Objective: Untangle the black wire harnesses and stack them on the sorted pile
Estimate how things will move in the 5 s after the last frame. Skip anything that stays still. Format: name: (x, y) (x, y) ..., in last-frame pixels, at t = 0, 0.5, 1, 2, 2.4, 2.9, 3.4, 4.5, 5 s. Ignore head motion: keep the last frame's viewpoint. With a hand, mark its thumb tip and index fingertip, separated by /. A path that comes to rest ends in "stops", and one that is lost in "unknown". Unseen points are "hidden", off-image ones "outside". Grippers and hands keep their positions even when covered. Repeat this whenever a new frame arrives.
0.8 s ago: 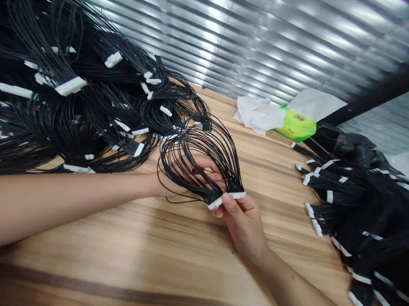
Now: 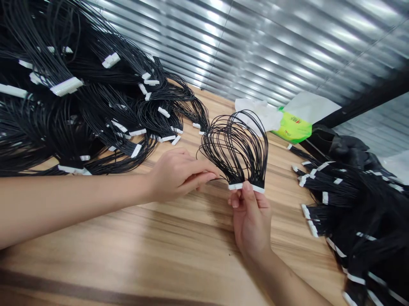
black wire harness with white connectors: (235, 150) (237, 151) (236, 151) (232, 151) (238, 148) (234, 148) (217, 160) (194, 170) (197, 167)
left hand: (215, 177)/(218, 177) (218, 182)/(216, 170) (213, 174)/(209, 181) (217, 176)/(210, 174) (214, 180)/(198, 184) (212, 157)/(213, 161) unknown
right hand: (246, 182)/(239, 193) (246, 182)/(238, 192) (245, 182)/(237, 193) (242, 184)/(236, 194) (253, 178)/(247, 191) (247, 185)/(242, 198) (238, 201)/(230, 210) (230, 207)/(216, 208) (234, 204)/(224, 207)

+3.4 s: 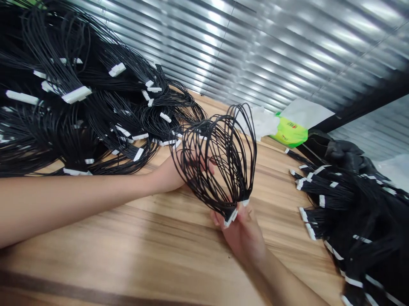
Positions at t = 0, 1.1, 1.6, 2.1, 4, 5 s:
black wire harness with white connectors: (217, 163) (195, 173) (198, 171) (232, 158) (194, 168) (198, 168)
right hand: (238, 204)/(229, 212) (229, 209)/(216, 210) (234, 206)/(224, 209) (253, 192)/(248, 204) (227, 198)/(222, 212) (220, 199)/(214, 207)

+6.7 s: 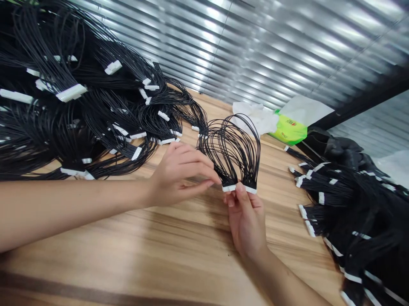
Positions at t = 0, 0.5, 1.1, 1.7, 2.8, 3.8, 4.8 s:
black wire harness with white connectors: (231, 153) (232, 153) (229, 154) (228, 154) (215, 164) (209, 167) (213, 161)
left hand: (212, 177)/(216, 180) (210, 174)/(218, 177) (212, 181)/(220, 180) (218, 199)/(221, 182) (218, 196)/(219, 186) (217, 199)/(228, 185) (218, 209)/(220, 190)
right hand: (238, 184)/(234, 193) (240, 184)/(235, 192) (239, 184)/(234, 193) (236, 185)/(231, 193) (223, 187)/(220, 203) (212, 196)/(206, 209) (226, 187)/(220, 197)

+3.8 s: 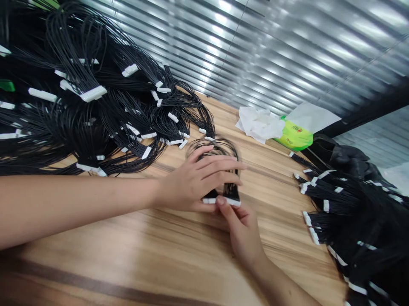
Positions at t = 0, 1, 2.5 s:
black wire harness with white connectors: (217, 168) (222, 162) (232, 157)
left hand: (224, 201)/(235, 187) (227, 210)/(230, 191) (220, 179)/(223, 176)
right hand: (219, 197)/(213, 210) (233, 189)/(227, 198) (242, 186)/(237, 194)

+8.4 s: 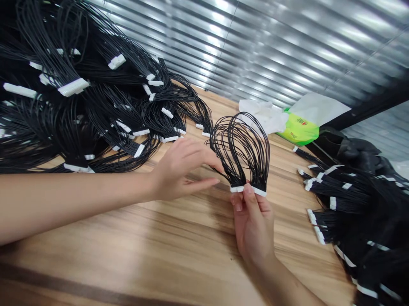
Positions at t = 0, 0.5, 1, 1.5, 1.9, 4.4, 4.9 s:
black wire harness with white connectors: (240, 153) (240, 153) (239, 155) (238, 155) (236, 154) (192, 174) (192, 170)
left hand: (219, 180)/(219, 172) (218, 179)/(217, 173) (216, 175)/(221, 175) (217, 178)/(225, 177) (218, 177)/(225, 179) unknown
right hand: (248, 185)/(243, 193) (247, 186)/(242, 194) (246, 185)/(241, 191) (247, 186)/(241, 195) (245, 186)/(238, 195) (235, 208)/(224, 202) (223, 206)/(211, 208)

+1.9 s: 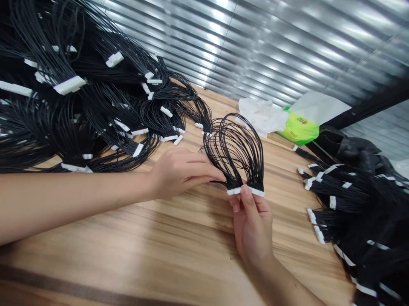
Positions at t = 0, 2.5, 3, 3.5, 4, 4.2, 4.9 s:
black wire harness with white connectors: (235, 154) (190, 173) (191, 170) (188, 169) (187, 168) (189, 169) (231, 153)
right hand: (244, 186)/(237, 195) (234, 208)/(223, 202) (221, 206)/(210, 208) (219, 204)/(209, 213) (214, 203)/(208, 218) (213, 205)/(208, 217) (239, 189)/(233, 194)

